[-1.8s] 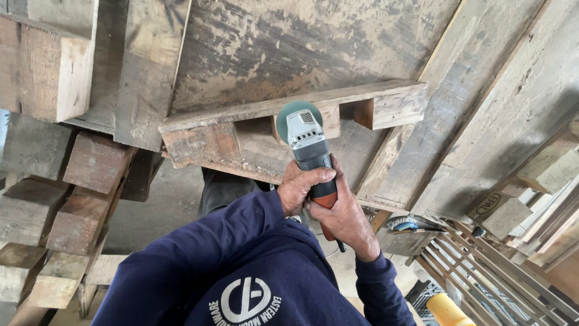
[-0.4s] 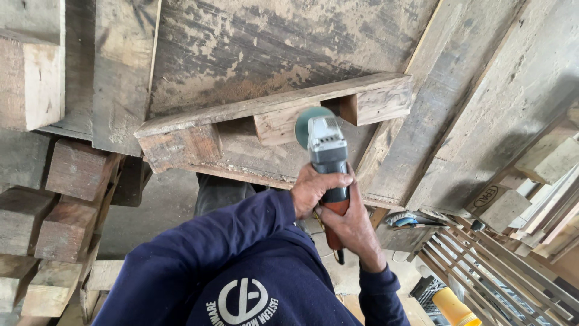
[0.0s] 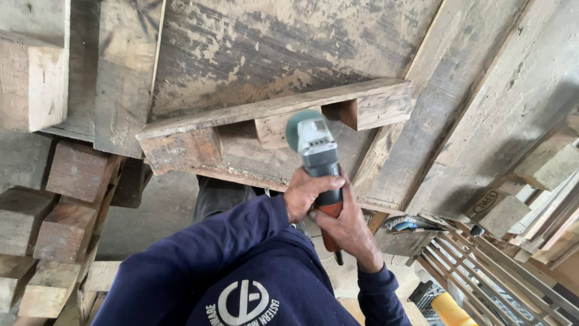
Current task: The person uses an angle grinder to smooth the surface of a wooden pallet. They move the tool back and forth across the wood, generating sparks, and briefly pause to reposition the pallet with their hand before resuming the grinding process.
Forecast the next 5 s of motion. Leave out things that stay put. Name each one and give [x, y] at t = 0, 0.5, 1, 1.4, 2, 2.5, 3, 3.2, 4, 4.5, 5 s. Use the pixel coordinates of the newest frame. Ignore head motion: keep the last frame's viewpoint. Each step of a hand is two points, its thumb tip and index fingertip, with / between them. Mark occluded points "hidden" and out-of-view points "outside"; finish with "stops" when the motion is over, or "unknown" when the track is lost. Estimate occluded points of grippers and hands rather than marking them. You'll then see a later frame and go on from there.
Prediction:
angle grinder with green disc: [321, 167] [304, 176] [292, 169] [340, 158] [280, 178] [336, 162] [294, 201] [309, 192] [299, 181] [308, 171] [311, 169]
left hand: [340, 180]/[340, 172] [323, 184]/[324, 176] [308, 184]/[309, 174] [358, 174]/[359, 165] [299, 189]/[299, 176] [352, 177]/[352, 168] [311, 219]/[313, 207] [328, 210]/[328, 199] [318, 199]/[320, 188] [327, 189]/[329, 179] [329, 186]/[331, 177]
right hand: [314, 213]/[339, 164] [298, 216]/[324, 165] [291, 216]/[317, 163] [328, 201]/[358, 153] [285, 223]/[306, 166] [324, 206]/[354, 157] [290, 243]/[317, 195] [305, 235]/[333, 190] [296, 231]/[321, 179] [297, 218]/[324, 168] [302, 215]/[332, 166]

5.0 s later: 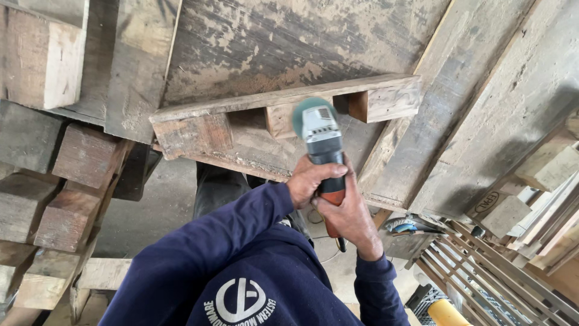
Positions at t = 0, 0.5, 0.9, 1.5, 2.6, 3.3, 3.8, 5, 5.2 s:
angle grinder with green disc: [325, 154] [344, 161] [330, 178] [294, 185] [232, 162] [283, 149] [238, 160] [165, 177] [178, 173]
left hand: [342, 171]/[343, 163] [361, 180]/[362, 172] [347, 194]/[347, 186] [312, 203]/[315, 191] [247, 175]/[255, 164] [300, 163]/[305, 156] [255, 171]/[261, 161] [177, 190]/[190, 178] [188, 187]/[200, 176]
right hand: [315, 198]/[345, 151] [331, 208]/[348, 178] [321, 223]/[345, 184] [278, 229]/[312, 186] [236, 210]/[260, 154] [272, 196]/[301, 146] [237, 206]/[262, 151] [175, 229]/[195, 167] [186, 224]/[214, 168]

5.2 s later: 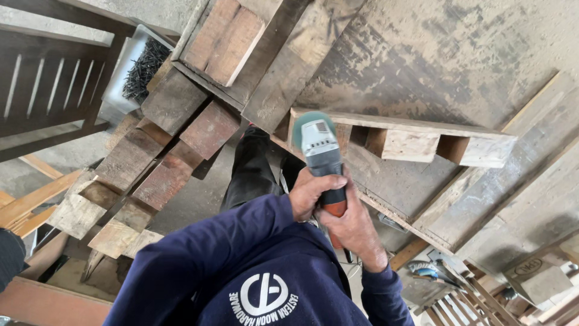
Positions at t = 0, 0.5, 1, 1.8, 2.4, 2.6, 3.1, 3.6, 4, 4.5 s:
angle grinder with green disc: [324, 166] [330, 188] [344, 183] [350, 184] [351, 192] [345, 185] [339, 170] [316, 164] [351, 170] [347, 175]
left hand: [340, 180]/[344, 173] [347, 203]/[351, 196] [361, 200]/[362, 191] [368, 202]/[367, 192] [368, 209]/[369, 202] [361, 203]/[363, 195] [354, 190]/[357, 183] [332, 178]/[337, 168] [366, 188]/[371, 180] [364, 191]/[368, 181]
right hand: [319, 212]/[349, 169] [321, 231]/[351, 185] [331, 225]/[358, 190] [337, 226]/[366, 188] [340, 235]/[368, 192] [337, 228]/[366, 189] [333, 217]/[360, 174] [314, 211]/[337, 162] [339, 214]/[368, 169] [338, 217]/[360, 178]

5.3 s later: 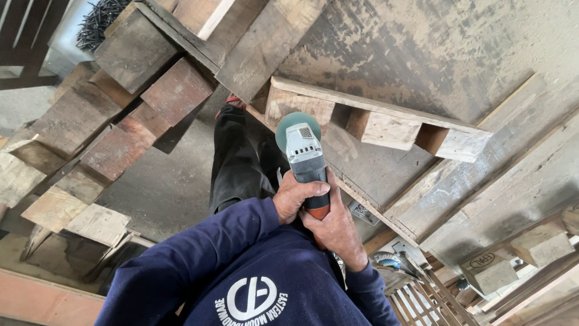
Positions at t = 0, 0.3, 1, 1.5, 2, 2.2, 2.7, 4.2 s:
angle grinder with green disc: [308, 171] [324, 178] [314, 179] [310, 181] [337, 187] [345, 188] [321, 170] [318, 162]
left hand: [324, 186]/[326, 174] [340, 194]/[342, 181] [331, 196]/[333, 182] [326, 196]/[325, 178] [352, 204]/[353, 189] [362, 206]/[363, 192] [337, 188]/[341, 177] [336, 179]/[338, 169]
right hand: [301, 210]/[332, 167] [314, 216]/[345, 173] [310, 220]/[337, 174] [305, 220]/[332, 175] [328, 223]/[357, 182] [334, 224]/[364, 184] [314, 214]/[343, 171] [312, 208]/[341, 163]

